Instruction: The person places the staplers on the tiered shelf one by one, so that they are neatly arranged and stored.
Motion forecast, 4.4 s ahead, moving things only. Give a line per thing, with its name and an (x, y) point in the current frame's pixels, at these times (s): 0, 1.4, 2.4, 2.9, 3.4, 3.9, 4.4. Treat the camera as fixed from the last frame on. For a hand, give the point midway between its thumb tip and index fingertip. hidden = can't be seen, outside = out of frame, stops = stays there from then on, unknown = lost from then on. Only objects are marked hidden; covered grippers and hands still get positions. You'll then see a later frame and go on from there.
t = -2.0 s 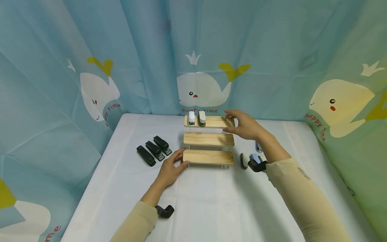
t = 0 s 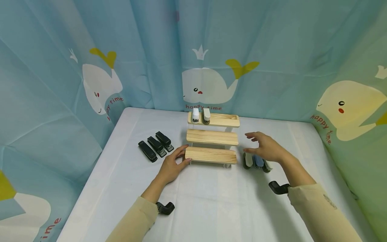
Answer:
cream mini stapler: (248, 159) (247, 160) (247, 159) (248, 159) (249, 155) (248, 148) (247, 140)
right hand: (251, 142) (254, 158) (253, 160) (254, 160) (255, 155) (255, 147) (253, 140)

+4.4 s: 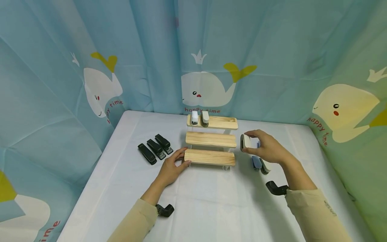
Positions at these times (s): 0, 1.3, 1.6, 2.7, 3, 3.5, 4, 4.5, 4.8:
cream mini stapler: (245, 142) (236, 129) (232, 127) (221, 122) (219, 121) (216, 120) stops
right hand: (251, 141) (242, 128) (238, 126) (226, 121) (224, 121) (222, 119) stops

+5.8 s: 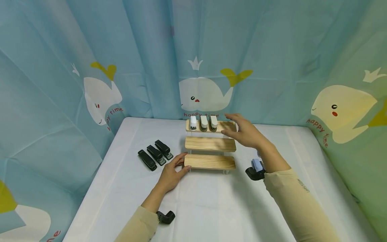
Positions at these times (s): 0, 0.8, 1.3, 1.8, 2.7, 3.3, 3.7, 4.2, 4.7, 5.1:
right hand: (230, 122) (248, 127) (253, 129) (260, 132) (271, 140) (270, 147) (268, 148) stops

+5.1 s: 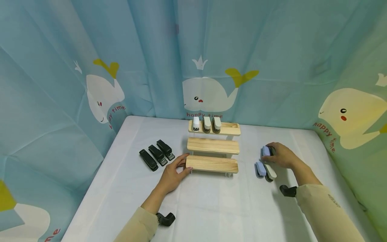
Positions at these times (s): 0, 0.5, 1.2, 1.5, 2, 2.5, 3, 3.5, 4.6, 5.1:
light blue mini stapler: (265, 152) (265, 152) (263, 148) (261, 147) (258, 144) (255, 141) (252, 138) (251, 135) (242, 127) (237, 126)
right hand: (271, 151) (270, 151) (268, 148) (266, 147) (263, 143) (259, 142) (257, 139) (256, 136) (248, 128) (243, 126)

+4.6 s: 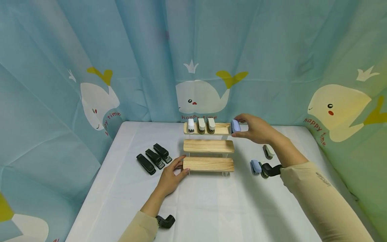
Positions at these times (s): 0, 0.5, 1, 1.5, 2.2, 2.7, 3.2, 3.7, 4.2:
light blue mini stapler: (235, 126) (230, 125) (227, 125) (223, 125) stops
right hand: (241, 127) (236, 126) (232, 126) (228, 125) (227, 125) (228, 125) (228, 125) (228, 123) (232, 123)

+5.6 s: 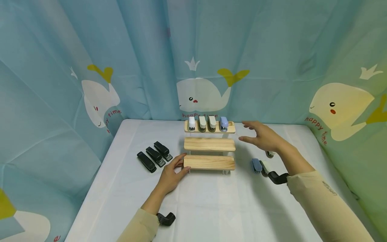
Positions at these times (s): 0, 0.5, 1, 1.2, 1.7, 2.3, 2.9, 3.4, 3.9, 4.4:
right hand: (248, 130) (253, 138) (258, 147) (259, 152) (262, 159) (262, 163) (261, 164) (261, 164) (258, 164) (257, 161)

